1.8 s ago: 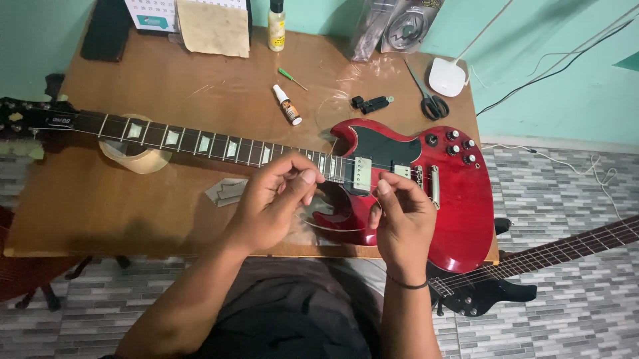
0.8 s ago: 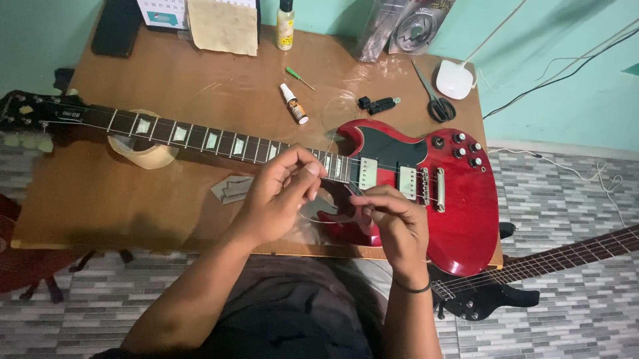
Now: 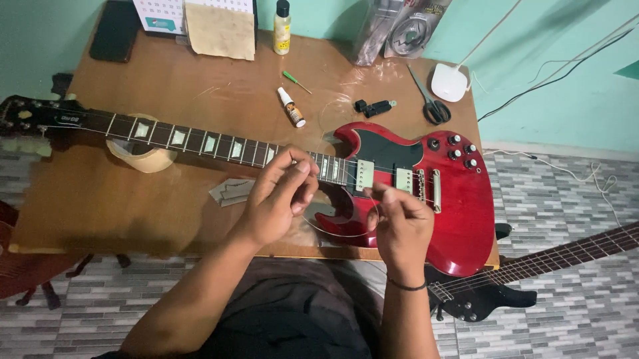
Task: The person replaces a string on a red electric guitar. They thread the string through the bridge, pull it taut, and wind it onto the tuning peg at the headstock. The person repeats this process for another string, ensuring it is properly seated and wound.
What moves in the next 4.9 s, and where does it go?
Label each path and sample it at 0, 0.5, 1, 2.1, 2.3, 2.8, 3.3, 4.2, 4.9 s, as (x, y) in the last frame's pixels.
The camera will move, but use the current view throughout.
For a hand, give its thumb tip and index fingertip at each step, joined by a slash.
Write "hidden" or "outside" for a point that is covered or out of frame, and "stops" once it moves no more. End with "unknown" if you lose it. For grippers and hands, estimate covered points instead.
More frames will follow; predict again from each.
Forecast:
thin metal guitar string: (341, 235) (338, 237) (342, 227) (346, 226) (347, 219) (348, 230) (346, 243) (346, 248) (349, 243)
left hand: (304, 166)/(315, 172) (317, 173)/(323, 190) (309, 171)/(322, 175) (309, 174)/(319, 181) (302, 168)/(313, 176) (315, 184)/(324, 189) (334, 230)/(347, 220) (329, 207)/(335, 205) (332, 220)/(327, 196)
right hand: (387, 194)/(383, 189) (378, 204)/(377, 183) (388, 186)/(384, 176) (423, 196)/(416, 172) (422, 191)/(408, 171) (366, 205)/(394, 168) (380, 204)/(366, 209) (377, 195)/(367, 209) (383, 203)/(371, 213)

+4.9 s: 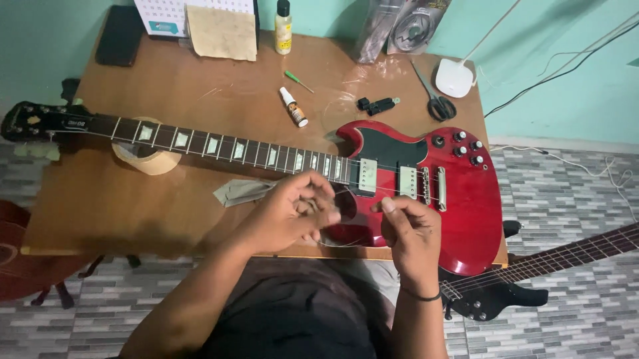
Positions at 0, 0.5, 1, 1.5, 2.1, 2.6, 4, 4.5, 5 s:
thin metal guitar string: (351, 242) (350, 230) (342, 228) (343, 222) (357, 224) (356, 197) (446, 264) (463, 327) (480, 253)
left hand: (333, 219)/(329, 195) (308, 181)/(294, 160) (322, 204)/(308, 187) (313, 184)/(303, 175) (321, 201)/(321, 196) (288, 172)/(291, 171) (388, 255)/(383, 256) outside/(427, 351) (393, 220)/(402, 211)
right hand: (386, 201)/(374, 212) (399, 186)/(385, 190) (397, 188)/(384, 190) (384, 193)/(370, 198) (411, 197)/(397, 196) (429, 205)/(422, 209) (544, 264)/(531, 250) (538, 256)/(546, 239) (537, 266)/(540, 244)

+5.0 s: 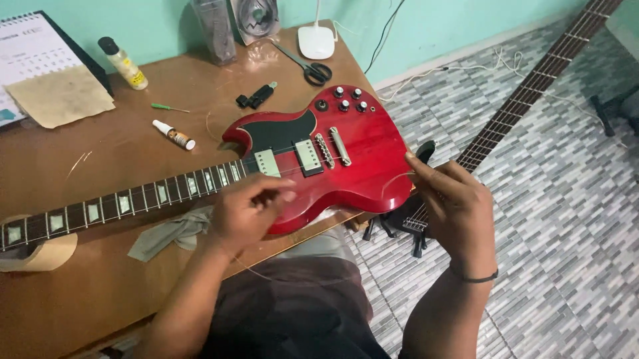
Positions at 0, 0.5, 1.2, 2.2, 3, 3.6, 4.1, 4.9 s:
thin metal guitar string: (369, 189) (367, 194) (376, 207) (365, 171) (359, 144) (356, 149) (354, 151) (353, 143)
left hand: (289, 198)/(293, 186) (180, 165)/(164, 151) (371, 207)/(373, 203) (358, 170)/(355, 173) (340, 150)/(338, 147) (343, 152)/(339, 153) (344, 155)/(338, 155) (322, 134)/(321, 134)
right hand: (417, 177)/(409, 158) (480, 201)/(481, 180) (386, 214)/(377, 190) (371, 174)/(368, 169) (372, 139)/(369, 141) (367, 144)/(366, 148) (364, 153)/(361, 149) (363, 146)/(359, 143)

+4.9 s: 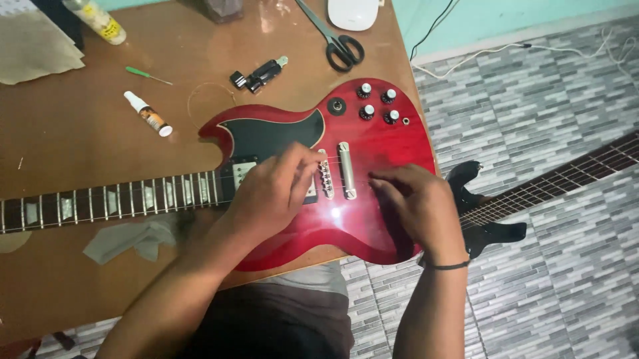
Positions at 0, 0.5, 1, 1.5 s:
thin metal guitar string: (359, 179) (212, 184) (63, 234) outside
left hand: (317, 167)/(317, 163) (15, 148)/(30, 141) outside outside
right hand: (373, 182)/(371, 175) (345, 184)/(346, 165) (264, 209)/(260, 204) (96, 236)/(101, 231)

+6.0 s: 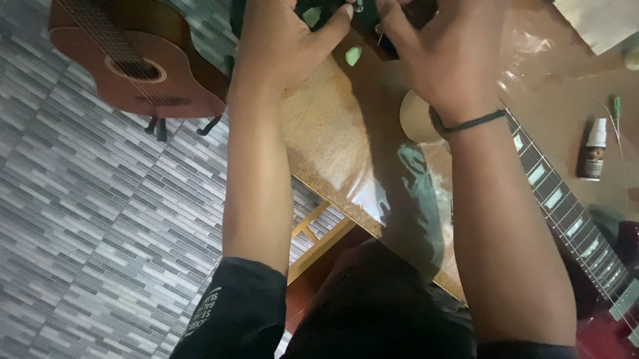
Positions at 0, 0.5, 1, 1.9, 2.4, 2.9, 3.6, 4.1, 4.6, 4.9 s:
thin metal guitar string: (367, 18) (368, 18) (359, 5) (412, 49) (400, 36) (416, 54) (423, 56) (487, 133) (482, 134) (481, 135)
pale green tuning peg: (312, 16) (312, 16) (312, 16) (312, 16) (312, 16) (312, 16) (312, 16) (312, 16) (330, 31) (331, 29)
right hand: outside/(413, 5) (390, 4)/(415, 8) (366, 4)/(377, 13) (446, 100)/(465, 100) (424, 48)/(431, 62) (451, 65)/(448, 51) (448, 85)/(438, 74) (326, 39)/(319, 60) (333, 39)/(318, 55) (327, 29)/(318, 49)

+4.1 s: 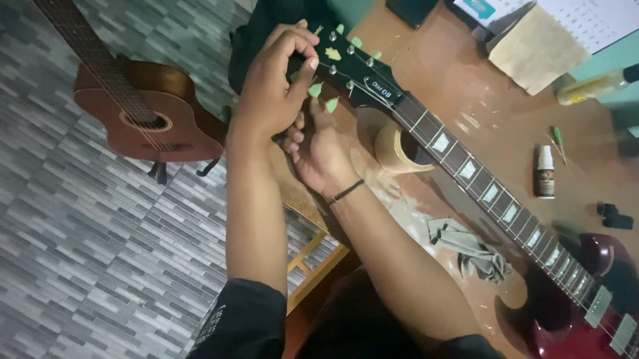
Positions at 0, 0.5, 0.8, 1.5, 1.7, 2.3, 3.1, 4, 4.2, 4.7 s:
thin metal guitar string: (439, 163) (435, 163) (435, 164) (440, 168) (438, 169) (437, 169) (438, 169) (441, 167) (464, 183) hidden
left hand: (312, 56)/(311, 61) (310, 56)/(309, 58) (309, 58)/(309, 59) (312, 58)/(311, 62) (309, 60)/(310, 62) (310, 59)/(310, 61) (307, 63)/(308, 65) (328, 76)/(325, 72) (332, 73)/(328, 69) unknown
right hand: (311, 96)/(306, 112) (317, 96)/(306, 108) (312, 89)/(305, 104) (302, 91)/(309, 109) (310, 86)/(316, 106) (311, 86)/(310, 111) (308, 87)/(310, 104) (311, 98)/(306, 120) (298, 147)/(286, 157) outside

